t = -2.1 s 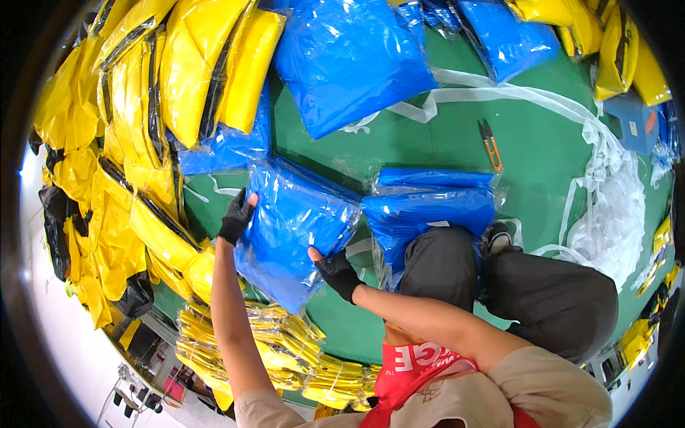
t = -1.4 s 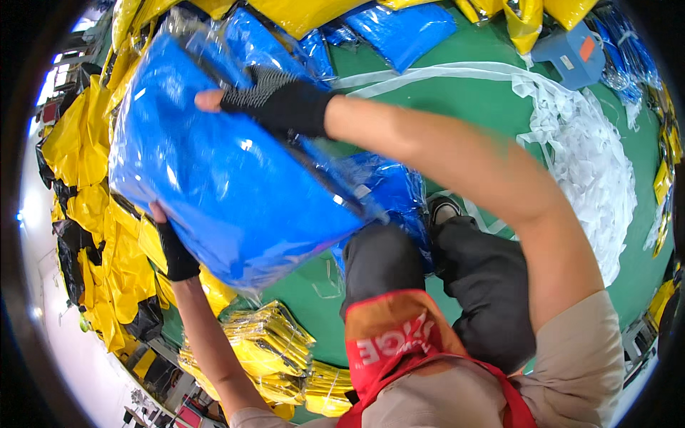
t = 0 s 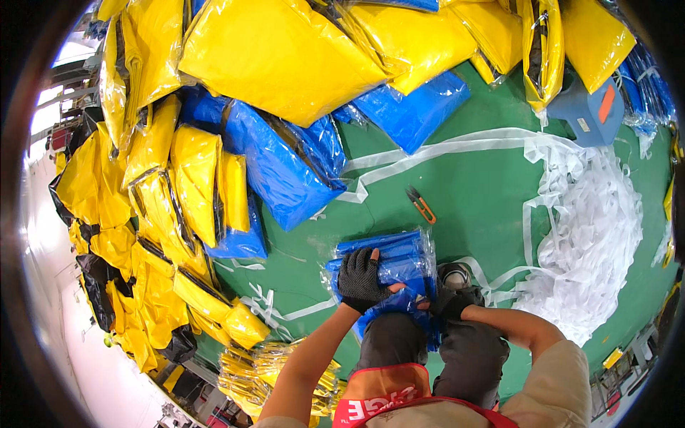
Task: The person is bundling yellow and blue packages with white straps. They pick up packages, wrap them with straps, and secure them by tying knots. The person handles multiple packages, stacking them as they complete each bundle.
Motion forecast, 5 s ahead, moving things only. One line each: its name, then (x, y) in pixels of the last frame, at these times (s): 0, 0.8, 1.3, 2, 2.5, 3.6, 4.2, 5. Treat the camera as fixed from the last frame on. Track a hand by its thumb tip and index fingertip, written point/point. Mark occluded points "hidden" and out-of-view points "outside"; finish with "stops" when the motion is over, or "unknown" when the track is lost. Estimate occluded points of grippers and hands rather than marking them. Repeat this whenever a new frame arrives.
blue plastic-wrapped package: (278, 166) (273, 173) (294, 206) (291, 207) (290, 207) (362, 323) (371, 329) (380, 297)
blue plastic-wrapped package: (412, 109) (402, 111) (514, 191) hidden hidden (399, 283) (410, 294) hidden
white fabric strap: (407, 163) (407, 163) (452, 258) (310, 206) (368, 248) (472, 227) (460, 231) (463, 219)
left hand: (403, 285)/(378, 250) (283, 197)/(285, 211) (296, 231)/(299, 217) (278, 235)/(286, 220) (249, 221)/(269, 201) (302, 348)/(302, 333) (327, 362)/(314, 348) (407, 301)/(371, 271)
right hand: (418, 308)/(419, 288) (413, 144)/(415, 121) (575, 211)/(583, 177) (295, 144)/(314, 105) (307, 180)/(313, 138) (416, 348)/(417, 315) (424, 349)/(432, 319) (411, 338)/(413, 298)

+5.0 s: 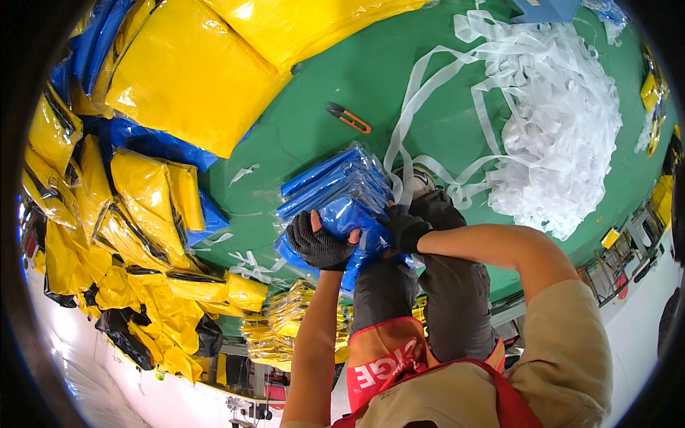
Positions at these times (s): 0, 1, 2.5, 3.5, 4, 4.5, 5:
blue plastic-wrapped package: (337, 230) (344, 216) (344, 225) (344, 225) (344, 225) hidden hidden
blue package with white label: (166, 144) (166, 144) (190, 119) (270, 120) (315, 107) (293, 319) (340, 293)
blue plastic-wrapped package: hidden hidden outside (397, 138) (408, 147) (293, 231) (371, 228)
white fabric strap: (407, 118) (516, 174) hidden hidden hidden hidden hidden
left hand: (361, 230)/(312, 211) (346, 222)/(303, 206) (204, 134)/(196, 145) (308, 183)/(290, 163) (263, 135)/(280, 96) (249, 355)/(242, 326) (323, 313)/(272, 311)
right hand: (387, 258)/(377, 216) (588, 125)/(590, 115) (345, 18)/outside (363, 87)/(336, 29) (353, 74)/outside (357, 356)/(352, 274) (387, 308)/(402, 267)

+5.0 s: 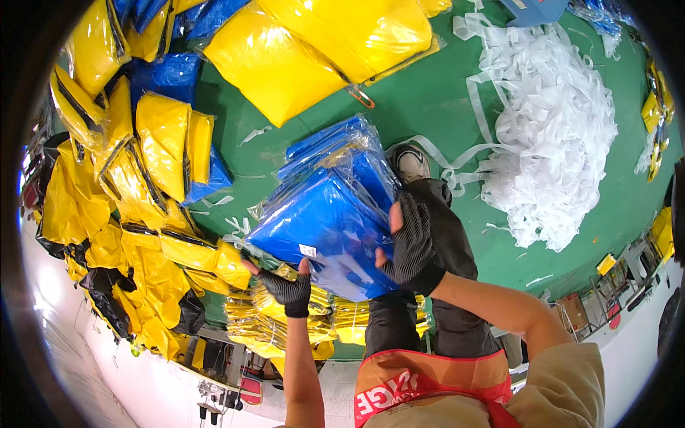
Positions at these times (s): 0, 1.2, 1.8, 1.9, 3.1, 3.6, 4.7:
blue package with white label: (326, 235) (333, 190) (326, 173) (327, 172) (315, 210) (315, 210) hidden
white fabric strap: (273, 229) (273, 229) (273, 229) (273, 229) (282, 229) (313, 321) outside
left hand: (307, 258)/(257, 250) (344, 182)/(313, 154) (341, 174)/(317, 152) (341, 173)/(317, 151) (265, 217)/(269, 215) (432, 280)/(438, 271) (433, 379)/(460, 374)
right hand: (372, 260)/(388, 207) (360, 230)/(344, 220) (354, 170)/(386, 150) (354, 169)/(386, 149) (418, 147)/(421, 149) (355, 249)/(358, 226) (423, 344)/(419, 338)

